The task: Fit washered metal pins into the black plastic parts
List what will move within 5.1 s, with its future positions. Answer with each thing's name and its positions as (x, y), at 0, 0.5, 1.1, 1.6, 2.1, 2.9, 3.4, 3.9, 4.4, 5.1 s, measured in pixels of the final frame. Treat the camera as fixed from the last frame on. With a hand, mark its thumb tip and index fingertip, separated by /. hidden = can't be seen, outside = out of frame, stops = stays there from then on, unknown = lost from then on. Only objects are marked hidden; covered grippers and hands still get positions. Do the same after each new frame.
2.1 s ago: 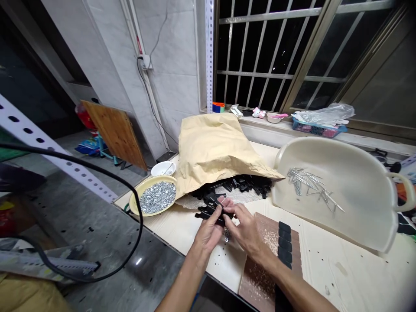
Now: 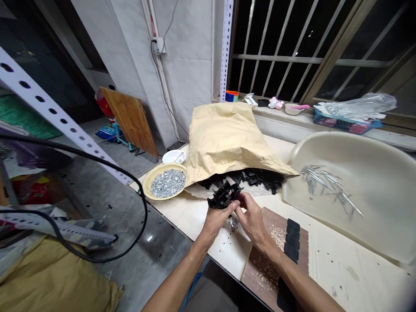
bunch of black plastic parts: (224, 196) (236, 199) (245, 191) (250, 194) (261, 204) (284, 226) (269, 210) (254, 192) (268, 198) (260, 196)
left hand: (238, 202)/(234, 194) (249, 208)/(244, 202) (262, 197)/(253, 192) (265, 204)/(260, 199) (276, 216)/(269, 206) (303, 241)/(291, 226) (289, 220)/(279, 216) (272, 199)/(266, 198) (284, 209)/(274, 211) (275, 203)/(269, 207)
right hand: (237, 202)/(235, 194) (251, 224)/(245, 202) (316, 184)/(315, 189) (330, 198)/(328, 199) (336, 205)/(331, 194) (307, 213)/(303, 217) (328, 185)/(318, 188) (332, 195)/(330, 195) (358, 192)/(348, 186) (329, 180)/(323, 185)

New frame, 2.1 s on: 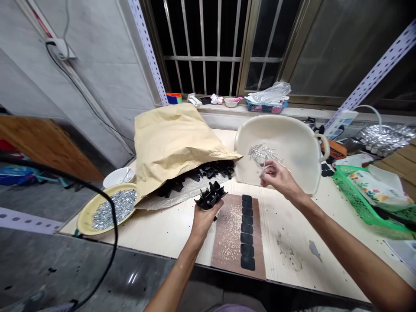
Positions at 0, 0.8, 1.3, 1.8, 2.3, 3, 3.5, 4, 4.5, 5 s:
bunch of black plastic parts: (211, 197) (229, 208) (216, 199) (200, 188) (213, 189) (207, 190) (206, 186) (211, 187) (224, 196) (223, 194)
left hand: (222, 202)/(218, 195) (243, 213)/(236, 205) (231, 201)/(226, 201) (214, 189)/(212, 189) (225, 194)/(221, 198) (219, 192)/(217, 197) (220, 186)/(217, 187) (223, 191)/(221, 194) (234, 200)/(228, 194) (230, 199)/(227, 191)
right hand: (262, 176)/(259, 168) (236, 191)/(236, 195) (257, 162)/(254, 166) (267, 167)/(267, 168) (257, 164)/(252, 161) (259, 158)/(258, 162) (254, 162)/(258, 161) (271, 169)/(264, 156) (232, 177)/(232, 162) (231, 183)/(226, 179)

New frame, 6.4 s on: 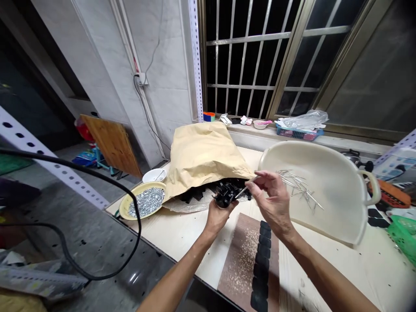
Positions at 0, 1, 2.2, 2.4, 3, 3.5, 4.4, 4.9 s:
bunch of black plastic parts: (226, 196) (230, 194) (243, 198) (240, 196) (225, 184) (215, 185) (238, 200) (235, 205)
left hand: (238, 201)/(234, 194) (240, 197)/(234, 189) (252, 206)/(247, 198) (246, 201)/(243, 192) (228, 189)/(227, 184) (222, 188)/(218, 186) (242, 211)/(238, 195) (269, 244)/(282, 219)
right hand: (252, 186)/(256, 174) (280, 188)/(281, 187) (249, 190)/(245, 186) (255, 193)/(248, 185) (272, 201)/(269, 193) (268, 208)/(266, 203) (300, 229)/(296, 224) (273, 236)/(266, 231)

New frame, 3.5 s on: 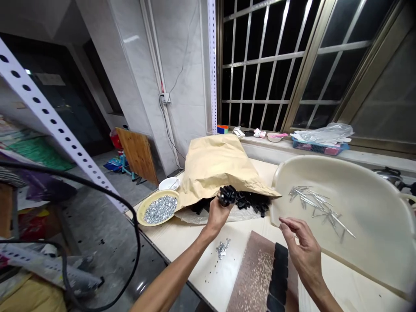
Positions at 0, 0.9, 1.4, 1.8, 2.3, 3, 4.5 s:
bunch of black plastic parts: (227, 196) (250, 215) (246, 219) stops
black plastic part with metal pin: hidden hidden (290, 271) outside (297, 295) (267, 265) (278, 276)
left hand: (233, 200)/(230, 197) (254, 227)/(251, 208) (285, 269)/(300, 243) (264, 296)/(286, 293) (231, 237)/(233, 239) (235, 231)/(234, 237) (247, 249)/(247, 253)
right hand: (283, 228)/(281, 222) (322, 258)/(317, 250) (289, 261)/(281, 253) (286, 268)/(279, 264) (291, 278)/(289, 268) (259, 256)/(251, 245) (257, 260)/(256, 260)

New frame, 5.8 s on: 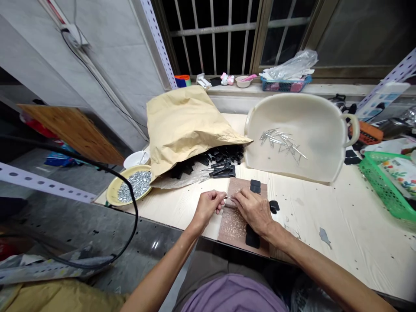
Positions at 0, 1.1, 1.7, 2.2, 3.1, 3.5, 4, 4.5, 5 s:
black plastic part with metal pin: (252, 203) (252, 202) (245, 198) (229, 188) (232, 189) (247, 196) (266, 198) (286, 196) (286, 187)
left hand: (226, 191)/(225, 199) (228, 192)/(227, 199) (222, 188)/(221, 197) (211, 184)/(211, 190) (200, 184)/(199, 190) (225, 189)/(223, 195) (241, 186)/(237, 196) (242, 183)/(245, 191) (239, 190)/(242, 190)
right hand: (235, 197)/(236, 199) (237, 198)/(236, 198) (229, 193)/(229, 195) (217, 189)/(216, 188) (204, 187)/(209, 190) (232, 195)/(229, 194) (250, 194)/(249, 195) (267, 187)/(265, 187) (268, 190)/(266, 194)

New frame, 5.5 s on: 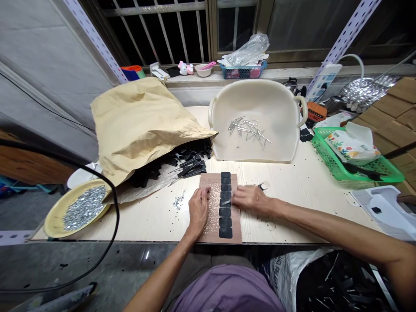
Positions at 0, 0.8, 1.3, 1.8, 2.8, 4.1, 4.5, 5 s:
black plastic part with metal pin: (250, 192) (251, 179) hidden hidden hidden hidden hidden hidden
black plastic part with metal pin: hidden hidden hidden hidden (217, 204) (207, 196) stops
left hand: (206, 189)/(212, 191) (206, 189)/(212, 193) (192, 186)/(196, 186) (176, 180)/(177, 175) (184, 195)/(184, 198) (191, 196)/(195, 193) (194, 197)/(198, 196) (196, 195)/(199, 200)
right hand: (234, 191)/(233, 196) (234, 177)/(235, 180) unknown

